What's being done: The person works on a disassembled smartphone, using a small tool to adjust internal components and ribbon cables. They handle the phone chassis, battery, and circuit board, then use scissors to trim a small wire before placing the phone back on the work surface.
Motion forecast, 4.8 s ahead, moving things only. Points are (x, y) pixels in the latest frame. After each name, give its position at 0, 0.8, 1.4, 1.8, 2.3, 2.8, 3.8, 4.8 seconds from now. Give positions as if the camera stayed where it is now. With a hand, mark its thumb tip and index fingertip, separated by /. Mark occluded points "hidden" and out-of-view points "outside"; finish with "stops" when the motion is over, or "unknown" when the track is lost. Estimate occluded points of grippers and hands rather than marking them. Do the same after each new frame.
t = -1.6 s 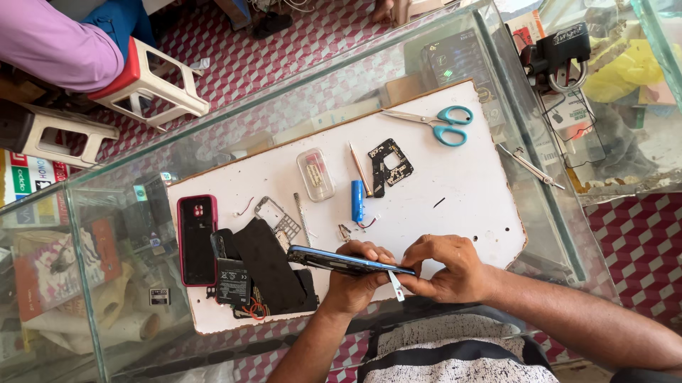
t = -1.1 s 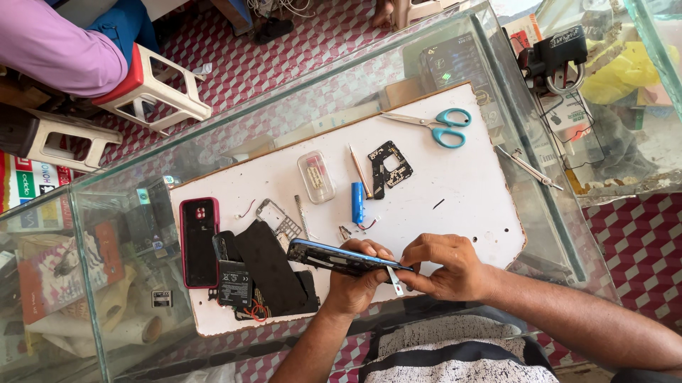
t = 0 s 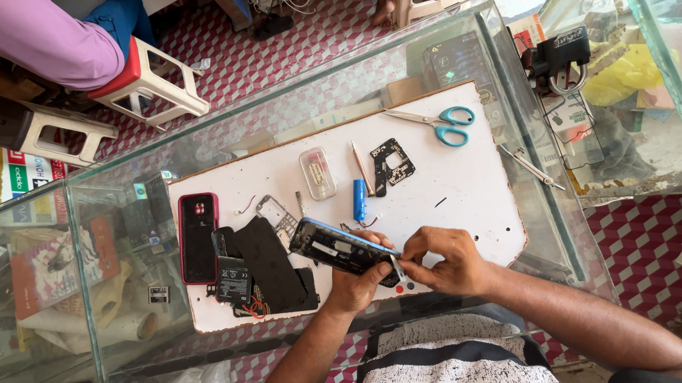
opened blue smartphone chassis: (346, 251) (351, 257) (359, 266) stops
left hand: (387, 266)/(374, 240) (394, 271)/(374, 232) (407, 276)/(386, 236) (407, 276)/(387, 237) (406, 275)/(387, 238) (408, 277)/(386, 239) stops
right hand: (402, 267)/(409, 257) (403, 255)/(409, 233) (405, 252)/(418, 253) (408, 253)/(417, 250) (410, 252)/(419, 252) (408, 257)/(417, 256) (405, 261)/(423, 256) (405, 265)/(425, 258)

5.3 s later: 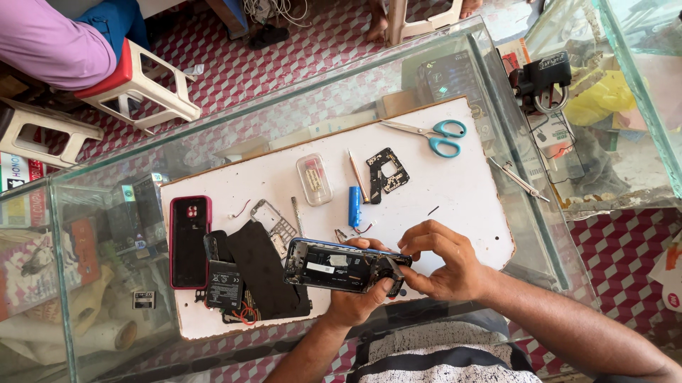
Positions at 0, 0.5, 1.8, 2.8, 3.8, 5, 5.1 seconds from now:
opened blue smartphone chassis: (344, 267) (350, 271) (343, 257) (342, 246) (345, 248) (352, 255) (352, 256)
left hand: (387, 282)/(367, 244) (396, 282)/(377, 244) (390, 273)/(371, 252) (382, 281)/(314, 236) (389, 288)/(306, 234) (400, 297)/(314, 240) (400, 297)/(312, 240)
right hand: (399, 270)/(407, 249) (399, 263)/(406, 259) (396, 257)/(396, 251) (396, 260)/(399, 246) (395, 270)/(400, 252) (418, 283)/(406, 261) (419, 282)/(406, 262)

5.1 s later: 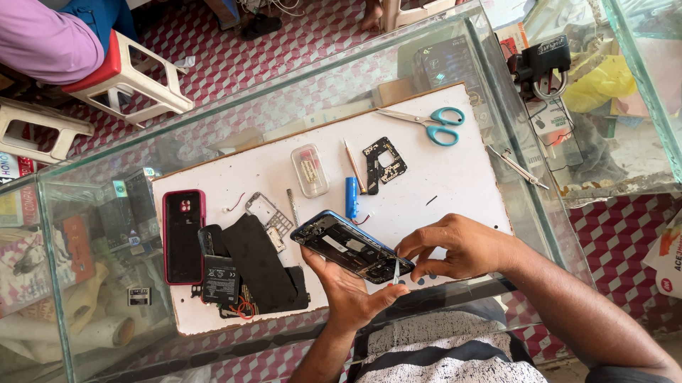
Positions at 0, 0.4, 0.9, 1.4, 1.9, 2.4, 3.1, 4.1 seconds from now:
left hand: (400, 288)/(309, 233) (395, 288)/(309, 231) (391, 285)/(310, 228) (389, 278)/(311, 222) (388, 279)/(311, 221) (386, 283)/(309, 224) (387, 284)/(306, 229) (390, 289)/(297, 235)
right hand: (419, 273)/(405, 253) (417, 275)/(405, 253) (414, 271)/(402, 251) (413, 270)/(396, 247) (410, 269)/(400, 240) (406, 255)/(399, 250) (402, 254)/(394, 251) (403, 261)/(399, 256)

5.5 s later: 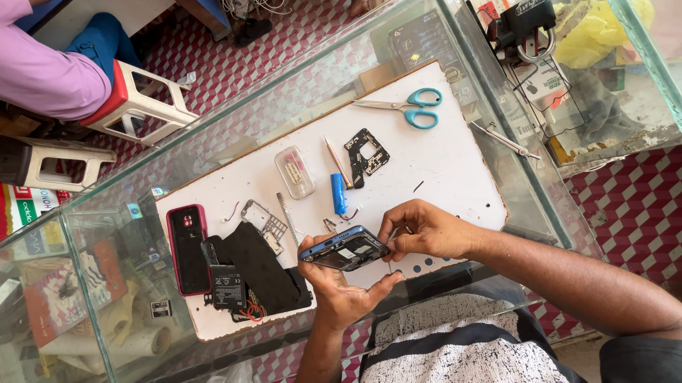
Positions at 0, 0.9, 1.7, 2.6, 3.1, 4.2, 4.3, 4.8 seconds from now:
opened blue smartphone chassis: (344, 249) (348, 252) (345, 251) (351, 252) (349, 251) (327, 235) (326, 232) (326, 229)
left hand: (395, 279)/(309, 240) (397, 279)/(315, 240) (395, 277)/(313, 240) (398, 275)/(320, 237) (397, 272)/(322, 235) (368, 266)/(284, 221) (362, 266)/(286, 217) (355, 264)/(292, 211)

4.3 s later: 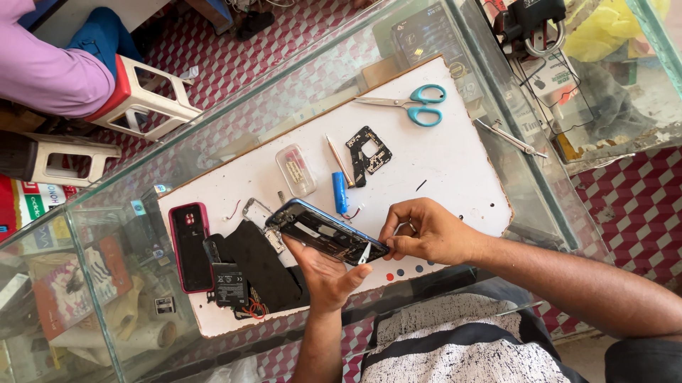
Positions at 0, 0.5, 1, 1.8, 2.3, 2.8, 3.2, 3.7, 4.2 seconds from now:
opened blue smartphone chassis: (327, 232) (327, 229) (333, 234) (343, 234) (338, 247) (336, 254) (335, 256) (337, 253) (336, 249)
left hand: (363, 267)/(287, 216) (357, 265)/(293, 210) (383, 262)/(309, 223) (364, 249)/(336, 216) (362, 258)/(338, 219) (360, 253)/(344, 227) (358, 251)/(346, 231) (358, 249)/(343, 227) (349, 247)/(332, 227)
right hand: (390, 245)/(385, 242) (391, 250)/(385, 242) (388, 261)/(379, 243) (386, 235)/(385, 225) (385, 236)/(384, 229) (385, 246)/(384, 240) (386, 252)/(387, 247) (388, 245)/(389, 240) (404, 220)/(411, 212)

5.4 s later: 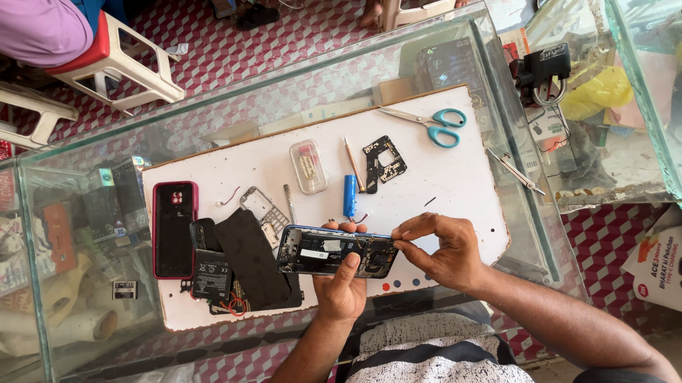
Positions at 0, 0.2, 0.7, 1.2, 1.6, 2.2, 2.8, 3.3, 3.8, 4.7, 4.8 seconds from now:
right hand: (399, 246)/(408, 239) (399, 246)/(408, 240) (398, 249)/(409, 243) (397, 250)/(410, 244) (397, 250)/(410, 249) (391, 248)/(403, 249) (389, 253)/(401, 252) (394, 252)/(401, 250) (397, 254)/(401, 253) (394, 260)/(396, 243) (393, 261)/(396, 244)

